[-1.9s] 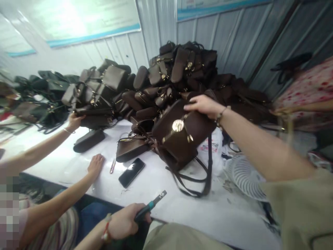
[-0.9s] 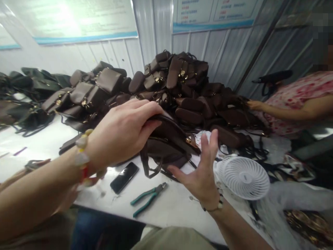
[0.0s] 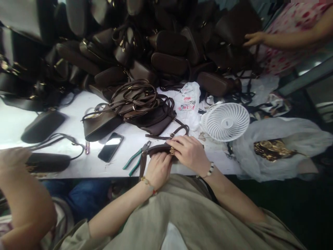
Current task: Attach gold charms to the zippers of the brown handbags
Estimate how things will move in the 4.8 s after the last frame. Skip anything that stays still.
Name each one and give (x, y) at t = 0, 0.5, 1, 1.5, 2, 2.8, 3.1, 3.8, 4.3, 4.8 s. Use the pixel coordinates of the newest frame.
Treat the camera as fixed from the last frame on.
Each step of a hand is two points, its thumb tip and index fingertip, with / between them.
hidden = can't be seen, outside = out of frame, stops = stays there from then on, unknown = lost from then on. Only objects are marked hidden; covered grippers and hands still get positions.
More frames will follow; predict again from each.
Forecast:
brown handbag: (162, 151) (168, 152) (168, 152) (180, 149) (174, 151) (170, 150) (170, 146) (173, 148) (173, 151) (177, 147)
gold charm: hidden hidden (265, 151) (259, 158) (199, 173) (181, 166) (186, 155) (186, 154) (185, 165) (185, 163)
left hand: (170, 161)/(171, 156) (173, 166)/(171, 158) (173, 162)/(172, 156) (179, 149)/(179, 145) (192, 182)/(196, 176) (174, 159)/(174, 156) (176, 160)/(174, 157) (177, 165)/(177, 157) (174, 169)/(180, 164) (179, 147)/(182, 141)
right hand: (174, 148)/(169, 141) (228, 150)/(224, 144) (268, 143)/(269, 143) (264, 153)/(264, 149) (193, 176)/(194, 163) (180, 160)/(178, 156) (181, 148)/(179, 146) (181, 152)/(182, 153) (180, 161)/(177, 162) (180, 159)/(177, 158)

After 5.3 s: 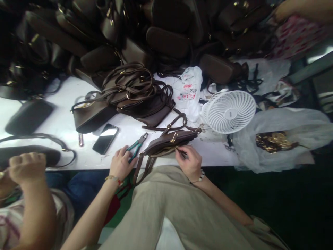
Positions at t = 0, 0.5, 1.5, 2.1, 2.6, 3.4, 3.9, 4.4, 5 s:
green-handled pliers: (135, 147) (108, 166) (155, 159) (156, 156) (160, 157) (130, 174) (135, 149) stops
brown handbag: (171, 142) (170, 143) (172, 142) (170, 142) (170, 141) (177, 128) outside stops
brown handbag: (94, 116) (94, 116) (94, 116) (94, 116) (94, 116) (94, 116) (94, 116) (84, 101) (160, 132)
gold charm: (182, 153) (183, 154) (187, 153) (180, 150) (182, 149) (169, 149) hidden hidden hidden
left hand: (135, 156)/(131, 154) (120, 192)/(121, 185) (141, 180)/(160, 167) (143, 174)/(159, 166) (155, 178)/(160, 172) (119, 201)/(137, 186) (94, 119)/(93, 118) (72, 105)/(70, 98) (143, 145)/(138, 133)
right hand: (178, 151)/(177, 150) (177, 150)/(178, 150) (180, 150)/(179, 150) (179, 153)/(176, 150) (180, 154)/(175, 151) (160, 97)/(162, 88) (129, 29)/(132, 23) (137, 128)/(137, 120) (155, 129)/(151, 116)

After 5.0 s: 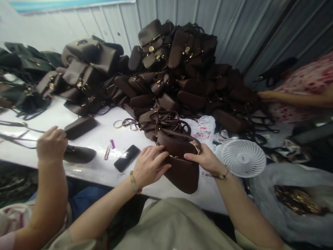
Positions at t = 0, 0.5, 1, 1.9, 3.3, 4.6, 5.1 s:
green-handled pliers: (155, 172) (155, 172) (155, 172) (155, 172) (155, 172) (175, 196) (181, 191)
brown handbag: (180, 161) (186, 168) (181, 169) (186, 167) (188, 167) (190, 168) (196, 169)
gold charm: hidden hidden (303, 199) (200, 186) (206, 176) (207, 185) (202, 177)
left hand: (170, 167)/(169, 156) (197, 195)/(198, 181) (192, 184)/(197, 173) (192, 180)/(196, 172) (197, 189)/(199, 175) (159, 214)/(166, 210) unknown
right hand: (184, 156)/(180, 146) (202, 173)/(205, 166) (310, 202)/(302, 195) (208, 184)/(204, 177) (204, 173)/(203, 176) (203, 178)/(201, 178) (204, 179)/(201, 179)

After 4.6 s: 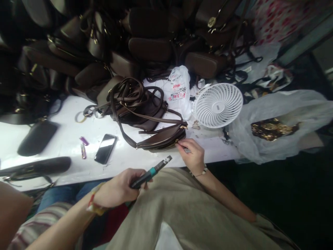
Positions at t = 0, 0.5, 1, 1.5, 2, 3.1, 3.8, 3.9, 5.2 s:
green-handled pliers: (150, 174) (154, 167) (158, 160) (162, 153) (163, 154) (132, 159) stops
brown handbag: (162, 139) (169, 139) (170, 138) (169, 138) (170, 139) hidden hidden hidden hidden
brown handbag: hidden hidden hidden hidden hidden (106, 90) (85, 92) (105, 107) (160, 147)
gold charm: (184, 149) (178, 143) (177, 143) (178, 142) (179, 145) hidden hidden hidden hidden

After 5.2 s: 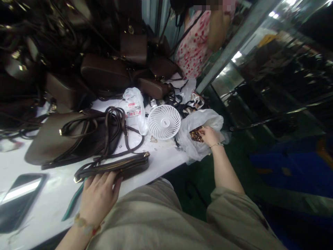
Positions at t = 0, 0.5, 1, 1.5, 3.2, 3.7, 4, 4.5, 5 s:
green-handled pliers: (74, 201) (74, 201) (74, 201) (74, 201) (74, 213) (103, 179) (108, 182) (100, 194) (99, 190)
brown handbag: (114, 169) (118, 165) (120, 161) (121, 162) (128, 157) (128, 156) (132, 155) (119, 163) (120, 159)
gold charm: (199, 133) (172, 158) (141, 182) (143, 184) (140, 167) (139, 167) (141, 165) (129, 172) (127, 173)
left hand: (121, 179)/(117, 179) (121, 174)/(117, 172) (119, 170)/(117, 163) (123, 177)/(119, 164) (69, 240)/(74, 231) (75, 204)/(100, 189) (89, 207)/(119, 185) (77, 238)/(109, 197) (84, 231)/(105, 204)
right hand: (201, 133)/(200, 132) (165, 159)/(167, 157) (139, 195)/(134, 185) (137, 178)/(133, 174) (132, 165)/(134, 165) (132, 165)/(133, 166) (137, 162)/(137, 166) (123, 171)/(120, 174) (122, 169)/(117, 169)

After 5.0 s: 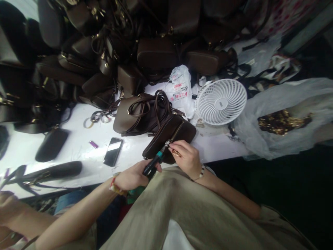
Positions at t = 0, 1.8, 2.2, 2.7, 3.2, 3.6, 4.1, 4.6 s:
green-handled pliers: (155, 160) hidden (130, 159) stops
brown handbag: (135, 115) (121, 101) (163, 133) (165, 143) (153, 147) (153, 147) (156, 148) (171, 142)
gold charm: hidden hidden hidden hidden hidden (303, 124) (297, 125) (176, 156)
right hand: (172, 148)/(168, 147) (102, 84)/(100, 86) (152, 122)/(153, 122) (171, 134)/(168, 130) (179, 138)/(176, 132) (313, 120)/(308, 124) (294, 124)/(301, 122) (176, 149)/(172, 147)

